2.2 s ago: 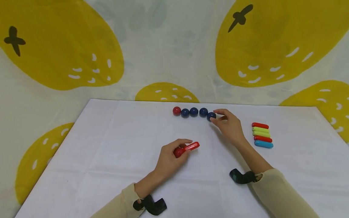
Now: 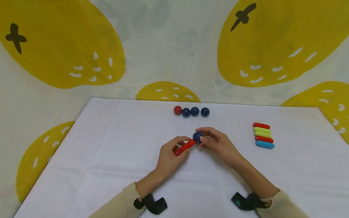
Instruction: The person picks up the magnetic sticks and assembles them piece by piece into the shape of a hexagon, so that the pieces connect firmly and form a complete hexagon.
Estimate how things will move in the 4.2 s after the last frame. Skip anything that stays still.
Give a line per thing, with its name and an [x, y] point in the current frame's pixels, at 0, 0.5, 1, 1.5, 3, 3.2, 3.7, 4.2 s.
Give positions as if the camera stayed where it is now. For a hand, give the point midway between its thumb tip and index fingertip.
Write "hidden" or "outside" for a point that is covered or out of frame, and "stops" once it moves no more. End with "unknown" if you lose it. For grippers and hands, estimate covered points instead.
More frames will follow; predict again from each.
red magnetic ball: [177, 151] [183, 161] [182, 167] [183, 172] stops
red magnetic stick: [188, 145] [189, 148] [186, 157] stops
dark blue magnetic ball: [198, 137] [196, 137] [190, 140] [187, 142] stops
light blue magnetic stick: [265, 145] [265, 145] [265, 145] [265, 145] [264, 144] [265, 146] [264, 148] [257, 144]
right hand: [203, 134] [202, 136] [195, 138] [197, 139] [275, 145] [272, 147] [267, 150] [261, 146]

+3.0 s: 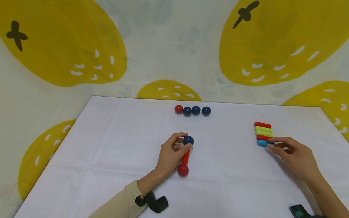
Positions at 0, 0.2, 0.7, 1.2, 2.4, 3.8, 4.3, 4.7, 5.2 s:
red magnetic ball: [183, 170] [183, 170] [183, 170] [183, 171] [183, 171] [191, 172] [196, 173] [199, 175] [198, 176]
red magnetic stick: [185, 157] [185, 157] [186, 157] [186, 157] [186, 157] [189, 158] [188, 161] stops
dark blue magnetic ball: [188, 141] [188, 141] [189, 141] [189, 141] [189, 142] [185, 143] [180, 147] [177, 149] [176, 149]
light blue magnetic stick: [266, 144] [266, 146] [265, 148] [258, 143] [210, 141] [197, 136] [189, 136] [185, 139] [185, 139]
right hand: [276, 145] [274, 146] [268, 149] [262, 145] [212, 142] [205, 132] [196, 131] [193, 133] [205, 118]

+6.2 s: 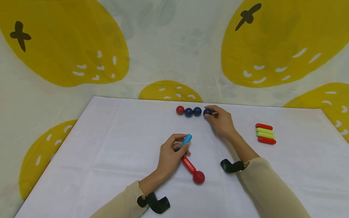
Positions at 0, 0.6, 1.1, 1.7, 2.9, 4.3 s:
red magnetic ball: [198, 177] [199, 178] [199, 178] [199, 177] [211, 174] [211, 175]
red magnetic stick: [189, 165] [189, 165] [189, 165] [189, 165] [198, 170] [197, 170]
dark blue magnetic ball: [178, 150] [178, 149] [177, 149] [178, 150] [183, 165] [183, 166]
light blue magnetic stick: [187, 140] [187, 140] [187, 140] [187, 141] [183, 151] [183, 152]
dark blue magnetic ball: [208, 113] [205, 118] [198, 125] [193, 130] [183, 136] [182, 137]
left hand: [192, 141] [192, 141] [192, 141] [191, 141] [187, 135] [187, 136]
right hand: [210, 111] [209, 116] [202, 123] [197, 129] [190, 131] [242, 126]

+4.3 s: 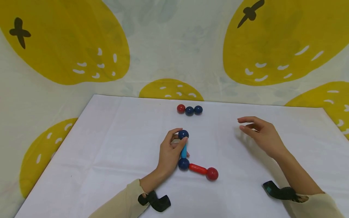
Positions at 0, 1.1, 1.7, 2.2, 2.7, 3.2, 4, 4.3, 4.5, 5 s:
red magnetic ball: [212, 174] [211, 173] [211, 173] [211, 173] [211, 175] [210, 175] [211, 175] [211, 175] [211, 174] [212, 167]
red magnetic stick: hidden [267, 139] [267, 140] [267, 141] [250, 132] [219, 126] [199, 129] [196, 130] [195, 129] [188, 127]
right hand: [244, 125] [274, 139] [274, 140] [272, 142] [255, 135] [223, 128] [201, 131] [198, 131] [198, 130] [197, 125]

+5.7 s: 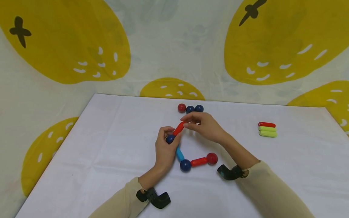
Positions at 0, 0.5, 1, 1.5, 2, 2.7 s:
dark blue magnetic ball: [199, 109] [199, 109] [199, 109] [202, 115] [201, 110] [193, 115]
right hand: [187, 123] [204, 108] [202, 110] [204, 114] [205, 108] [197, 113]

